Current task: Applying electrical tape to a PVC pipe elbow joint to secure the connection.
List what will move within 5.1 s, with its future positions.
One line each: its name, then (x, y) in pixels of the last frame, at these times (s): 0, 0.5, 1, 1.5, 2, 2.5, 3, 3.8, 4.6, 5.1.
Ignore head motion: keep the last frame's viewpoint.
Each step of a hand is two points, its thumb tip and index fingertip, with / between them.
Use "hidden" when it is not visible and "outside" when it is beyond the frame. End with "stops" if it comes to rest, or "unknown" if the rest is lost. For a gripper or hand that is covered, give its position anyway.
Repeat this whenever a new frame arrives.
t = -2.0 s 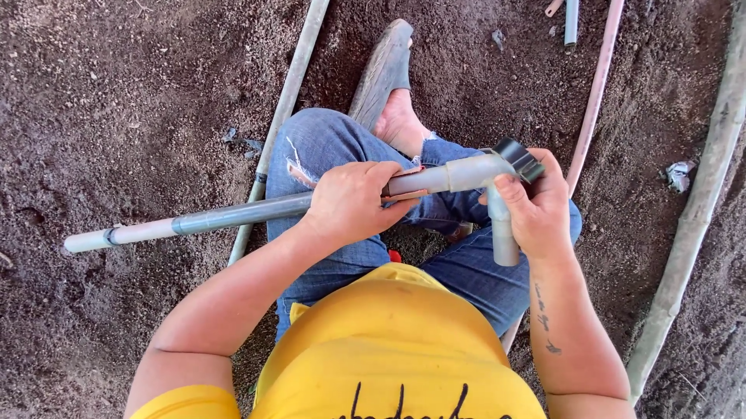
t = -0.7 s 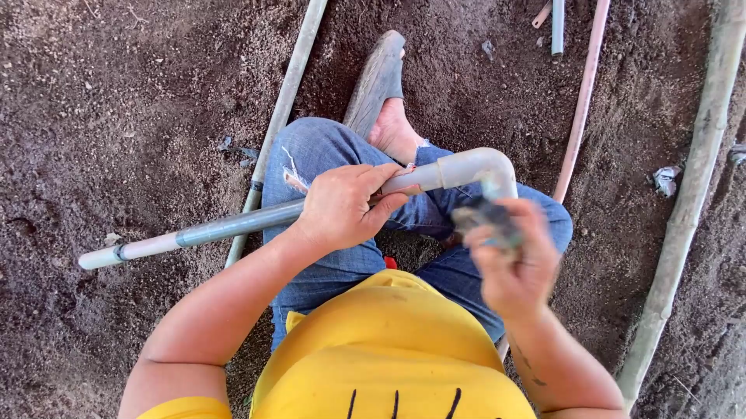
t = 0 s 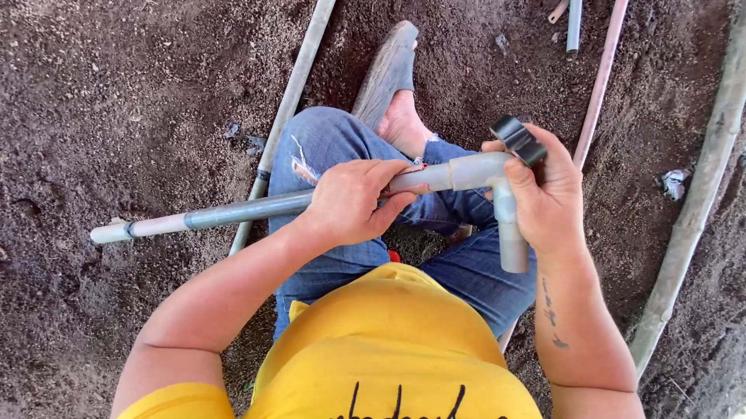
grey PVC pipe with elbow joint: (297, 203) (294, 203) (298, 203) (297, 204) (299, 204) (298, 205) (396, 180) (412, 165) (297, 200) (303, 199)
roll of black electrical tape: (519, 141) (594, 200) (435, 212) (424, 208) (427, 209) (425, 210) (419, 211) (409, 208) (420, 205) (425, 219)
left hand: (416, 193)/(411, 163) (412, 190)/(405, 164) (416, 189)/(410, 161) (411, 189)/(410, 159) (411, 192)/(412, 163) (409, 193)/(412, 165) (409, 186)/(409, 166) (414, 174)/(408, 159) (412, 174)/(404, 152) (417, 188)/(417, 162)
right hand: (510, 159)/(512, 130) (546, 200)/(548, 190) (429, 232)/(434, 212) (430, 228)/(426, 212) (433, 223)/(427, 210) (429, 225)/(424, 210) (412, 224)/(413, 210) (407, 218)/(408, 202) (439, 207)/(437, 185) (439, 183)/(432, 187)

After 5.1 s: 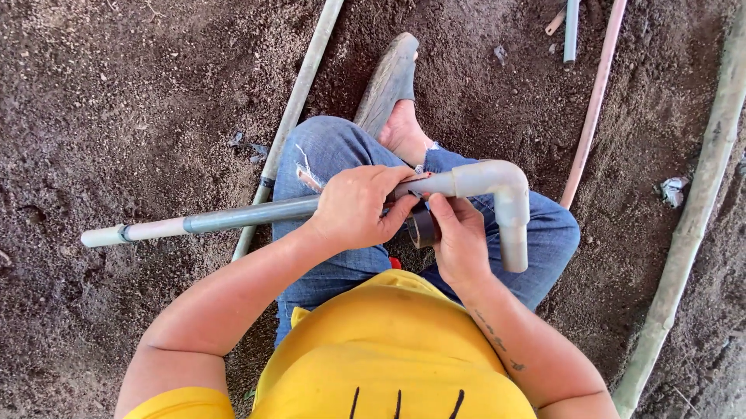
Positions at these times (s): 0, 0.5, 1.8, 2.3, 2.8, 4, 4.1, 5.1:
grey PVC pipe with elbow joint: (303, 207) (301, 209) hidden hidden (700, 82) (680, 178) (686, 183) (691, 206)
roll of black electrical tape: (423, 227) (421, 228) hidden hidden (663, 169) (656, 251) (681, 263) outside
right hand: (436, 192)/(429, 196) (449, 210)/(463, 145) unknown

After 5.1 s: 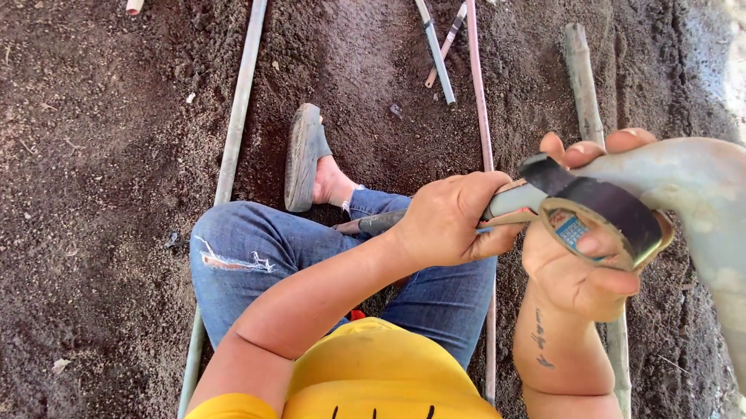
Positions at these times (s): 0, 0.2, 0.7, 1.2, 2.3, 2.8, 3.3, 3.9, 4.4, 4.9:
grey PVC pipe with elbow joint: (507, 201) (512, 201) (509, 205) (502, 198) (546, 188) (544, 182) (538, 173) (526, 203) (523, 205) (524, 211)
roll of black electrical tape: (601, 225) (607, 224) (596, 228) (583, 226) (527, 244) (524, 236) (535, 238) (545, 241) (537, 234) (508, 250)
left hand: (518, 221)/(512, 186) (522, 225)/(518, 184) (513, 224)/(516, 175) (503, 216)/(512, 175) (515, 225)/(511, 182) (514, 221)/(515, 183) (503, 203)/(507, 171) (490, 228)/(492, 196) (490, 234)/(488, 198) (499, 234)/(496, 190)
right hand: (635, 287)/(609, 251) (636, 290)/(603, 257) (625, 279)/(578, 256) (611, 289)/(585, 252) (512, 284)/(524, 257) (507, 273)/(523, 249) (521, 269)/(539, 251) (537, 267)/(549, 245) (531, 245)/(535, 220) (547, 233)/(551, 186)

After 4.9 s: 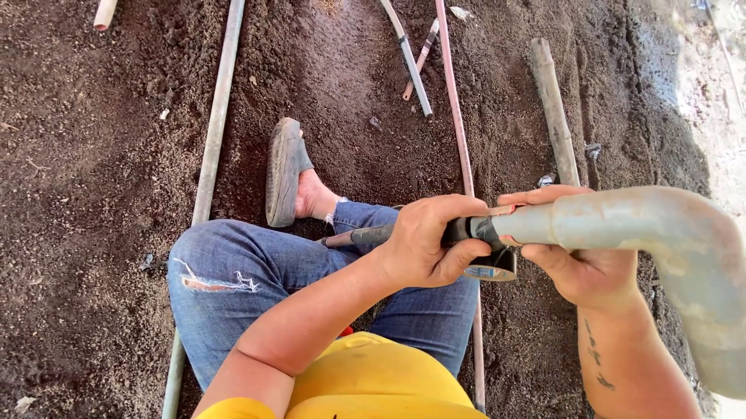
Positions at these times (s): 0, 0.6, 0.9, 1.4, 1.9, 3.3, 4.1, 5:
grey PVC pipe with elbow joint: (504, 226) (505, 221) (506, 215) (506, 218) (481, 184) (467, 179) (529, 269) (409, 253)
roll of black electrical tape: (491, 264) (500, 248) (492, 247) (480, 260) (460, 232) (515, 227) (526, 188) (459, 209)
left hand: (482, 249)/(476, 206) (484, 243)/(493, 195) (483, 236)/(494, 199) (484, 232)/(493, 208) (463, 195)/(473, 184) (448, 192)/(458, 180) (514, 290)/(512, 255) (521, 267)/(497, 256)
right hand: (526, 247)/(528, 201) (521, 234)/(528, 198) (518, 230)/(523, 195) (514, 234)/(520, 198) (437, 249)/(488, 211) (509, 258)/(515, 254) (548, 207)/(531, 204) (483, 250)/(487, 246)

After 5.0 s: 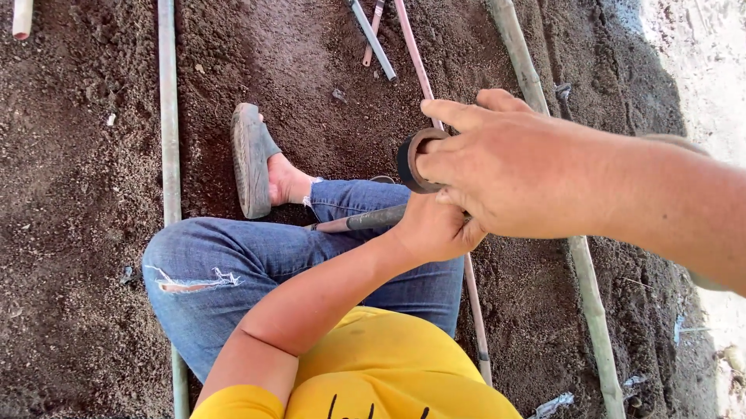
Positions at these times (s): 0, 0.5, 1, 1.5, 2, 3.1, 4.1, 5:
grey PVC pipe with elbow joint: (385, 216) (497, 160) (479, 141) (482, 139) (467, 140) (496, 218) (481, 188) (489, 179)
roll of black electrical tape: (423, 161) (437, 244) (464, 264) (493, 256) (487, 237) (478, 180) (460, 133) (451, 231)
left hand: (494, 210)/(471, 204) (490, 181)/(475, 161) (471, 160)/(465, 143) (468, 163)/(467, 137) (466, 169)/(453, 145) (467, 225)/(463, 220) (487, 190)/(467, 175) (475, 203)/(484, 166)
right hand: (453, 198)/(456, 194) (444, 288)/(434, 260) (468, 302)/(455, 274) (500, 290)/(482, 262) (485, 265)/(476, 246) (498, 211)/(465, 193) (451, 159)/(487, 188) (605, 236)/(608, 117)

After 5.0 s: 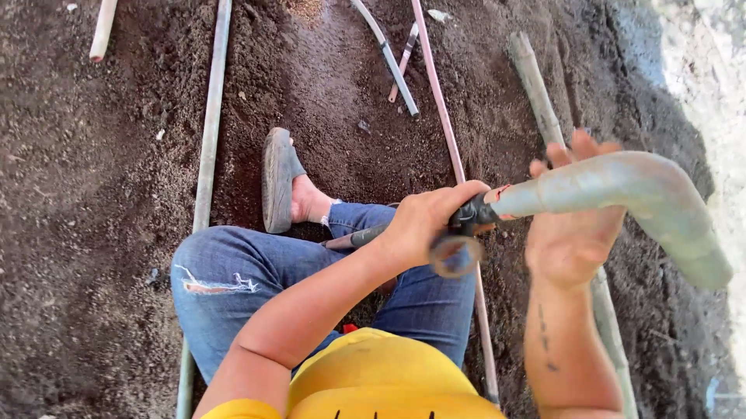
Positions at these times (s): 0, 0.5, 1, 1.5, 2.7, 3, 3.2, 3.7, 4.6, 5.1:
grey PVC pipe with elbow joint: (492, 206) (486, 205) (478, 199) (452, 164) (438, 172) (454, 204) (466, 214) (492, 276) (499, 208) (433, 151)
roll of black electrical tape: (455, 254) (433, 247) (428, 245) (412, 214) (471, 198) (459, 176) (455, 174) (470, 218) (418, 226) (414, 241)
left hand: (479, 228)/(487, 194) (470, 226)/(470, 203) (465, 218)/(451, 201) (453, 181)/(430, 183) (434, 188)/(423, 188) (450, 213)/(438, 216) (457, 234)/(442, 234) (474, 294)/(456, 283) (475, 226)/(465, 218) (441, 181)/(446, 163)
right hand: (595, 261)/(600, 153) (585, 183)/(585, 154) (563, 166)/(565, 143) (385, 251)/(410, 222) (473, 214)/(472, 222) (469, 198)/(461, 202) (465, 202)/(450, 197) (492, 235)/(467, 214) (399, 316)/(408, 230) (405, 295)/(412, 254)

